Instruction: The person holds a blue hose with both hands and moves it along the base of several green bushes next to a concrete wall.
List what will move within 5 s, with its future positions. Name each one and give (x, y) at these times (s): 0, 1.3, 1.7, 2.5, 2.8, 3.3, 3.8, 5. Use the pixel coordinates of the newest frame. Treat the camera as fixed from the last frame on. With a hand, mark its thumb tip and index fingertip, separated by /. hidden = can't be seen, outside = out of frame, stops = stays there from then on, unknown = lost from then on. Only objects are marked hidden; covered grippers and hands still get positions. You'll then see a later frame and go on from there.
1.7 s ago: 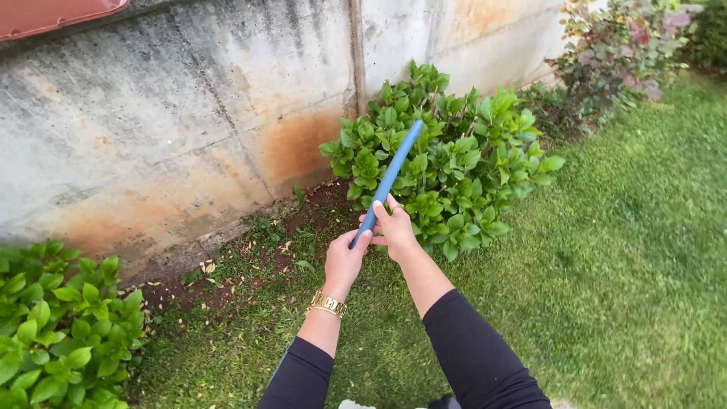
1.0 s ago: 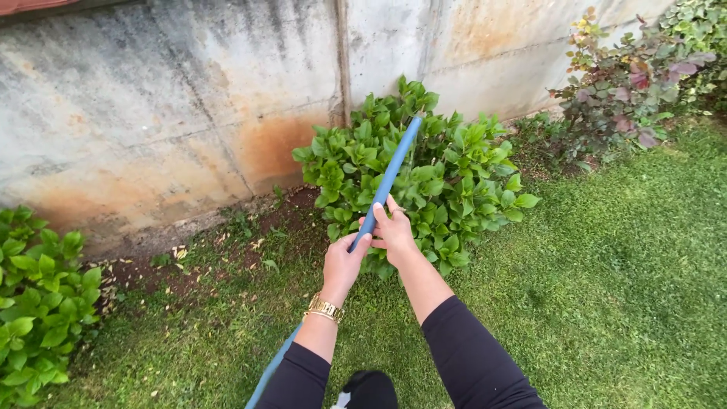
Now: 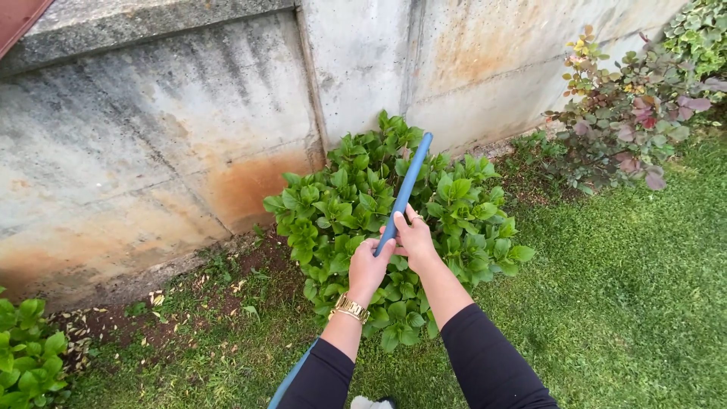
blue garden hose: (400, 204) (358, 234) (349, 241) (349, 242) (369, 279) (407, 273) (477, 241) (474, 274)
left hand: (395, 243)/(389, 246) (361, 259)/(353, 252) (353, 264)/(343, 255) (356, 267)/(345, 256) (382, 296)/(355, 271) (360, 340)/(364, 326) (425, 278)/(423, 269) (441, 278)/(443, 285)
right hand: (394, 212)/(405, 203) (356, 246)/(366, 229) (347, 253)/(357, 232) (345, 251)/(357, 228) (365, 234)/(374, 215) (407, 186)/(407, 177) (496, 133)/(489, 130) (447, 219)/(446, 205)

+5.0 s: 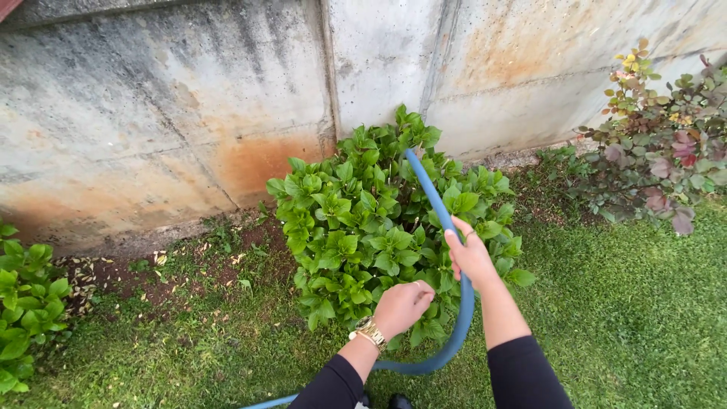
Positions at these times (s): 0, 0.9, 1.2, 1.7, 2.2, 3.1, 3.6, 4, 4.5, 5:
blue garden hose: (467, 298) (441, 351) (464, 357) (478, 371) (461, 383) (434, 397) (419, 389) (412, 385) (416, 382) (425, 385)
left hand: (432, 294)/(434, 301) (429, 277)/(430, 262) (449, 286)/(439, 262) (464, 285)/(439, 259) (446, 270)/(424, 246) (394, 284)/(370, 262) (372, 272)/(349, 253) (369, 267)/(346, 247) (377, 264)/(355, 244) (392, 267)/(371, 244)
right hand: (447, 235)/(450, 219) (434, 285)/(439, 265) (454, 296)/(455, 273) (465, 305)/(464, 281) (460, 331)/(463, 301) (414, 334)/(410, 309) (392, 324)/(388, 298) (385, 318)/(383, 292) (393, 316)/(391, 290) (405, 320)/(404, 293)

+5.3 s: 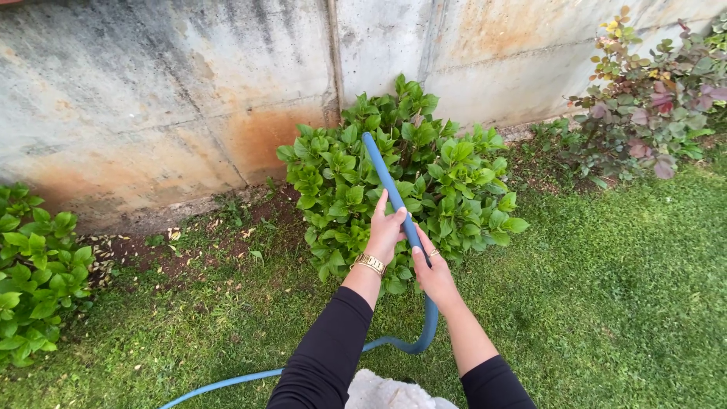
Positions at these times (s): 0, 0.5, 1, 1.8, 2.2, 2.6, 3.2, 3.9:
blue garden hose: (431, 309) (441, 317) (453, 322) (468, 330) (481, 335) (492, 338) (489, 314) (478, 278)
left hand: (404, 209)/(384, 191) (426, 213)/(406, 194) (447, 219)/(428, 197) (475, 229)/(458, 206) (496, 237)/(479, 212) (509, 244)/(493, 219) (511, 244)/(504, 231) (462, 228)/(460, 222)
right hand: (416, 251)/(415, 230) (432, 257)/(433, 236) (450, 263)/(452, 242) (474, 276)/(479, 254) (491, 283)/(499, 262) (504, 285)/(512, 266) (506, 261)/(512, 246) (492, 226)/(498, 214)

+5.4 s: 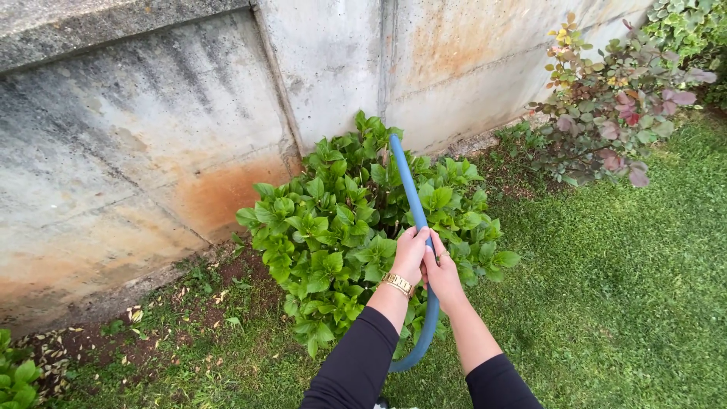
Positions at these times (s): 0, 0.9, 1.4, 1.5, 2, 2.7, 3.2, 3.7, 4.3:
blue garden hose: (433, 301) (410, 308) (404, 310) (406, 313) (425, 324) (455, 343) (472, 356) (476, 370) (447, 397)
left hand: (428, 229)/(427, 228) (393, 231)/(396, 232) (383, 235)/(387, 237) (386, 236)/(389, 238) (403, 240)/(408, 246) (439, 263)/(440, 265) (462, 282)/(460, 278) (470, 297)/(466, 290) (436, 319)/(432, 307)
right hand: (426, 250)/(429, 232) (394, 255)/(396, 237) (385, 260)/(385, 243) (386, 261)/(386, 243) (407, 271)/(406, 252) (441, 287)/(438, 269) (464, 297)/(462, 277) (469, 313)/(467, 292) (434, 336)/(433, 314)

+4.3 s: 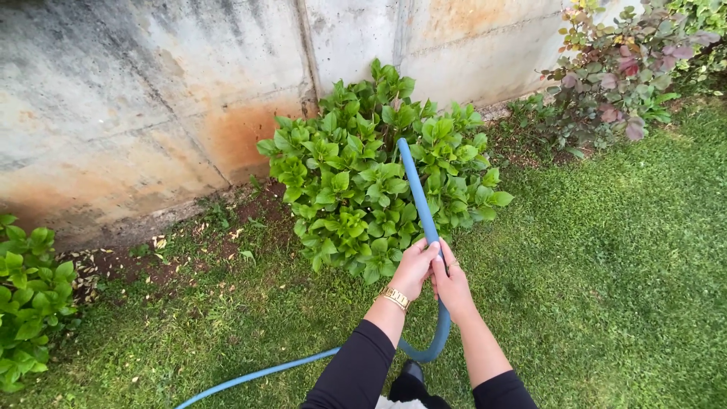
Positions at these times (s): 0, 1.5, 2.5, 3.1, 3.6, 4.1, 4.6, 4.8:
blue garden hose: (444, 312) (409, 350) (410, 295) (403, 292) (373, 279) (343, 246) (325, 234) (326, 232)
left hand: (439, 244)/(437, 239) (395, 265)/(396, 259) (387, 227)/(386, 223) (373, 211)/(365, 209) (345, 185)/(337, 183) (336, 171)/(329, 167) (339, 170)/(338, 164) (346, 174)/(347, 166)
right hand: (436, 259)/(437, 242) (390, 289)/(392, 269) (387, 241)/(385, 226) (379, 236)/(377, 218) (360, 239)/(358, 215) (363, 214)/(360, 204) (390, 201)/(388, 196) (376, 187)/(377, 182)

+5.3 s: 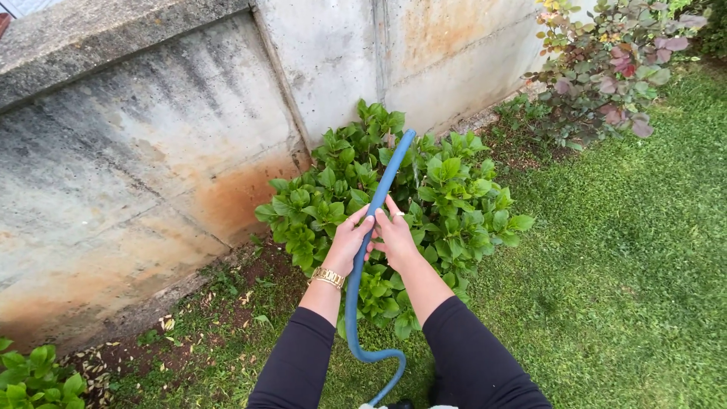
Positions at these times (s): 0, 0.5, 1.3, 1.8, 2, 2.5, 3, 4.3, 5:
blue garden hose: (354, 278) (375, 267) (405, 238) (392, 238) (385, 238) (374, 243) (364, 250) (345, 271) (338, 281)
left hand: (373, 217)/(370, 207) (397, 208)/(394, 197) (427, 185)/(422, 176) (407, 182)/(402, 173) (396, 184)/(392, 174) (377, 185)/(371, 176) (361, 194)/(353, 186) (330, 212)/(321, 207) (321, 225)/(312, 219)
right hand: (376, 211)/(386, 199) (397, 199)/(410, 188) (424, 179)/(435, 170) (405, 175)/(415, 166) (396, 175)/(404, 165) (374, 177)/(381, 166) (357, 186)/(362, 174) (323, 206)/(326, 193) (314, 219)/(317, 205)

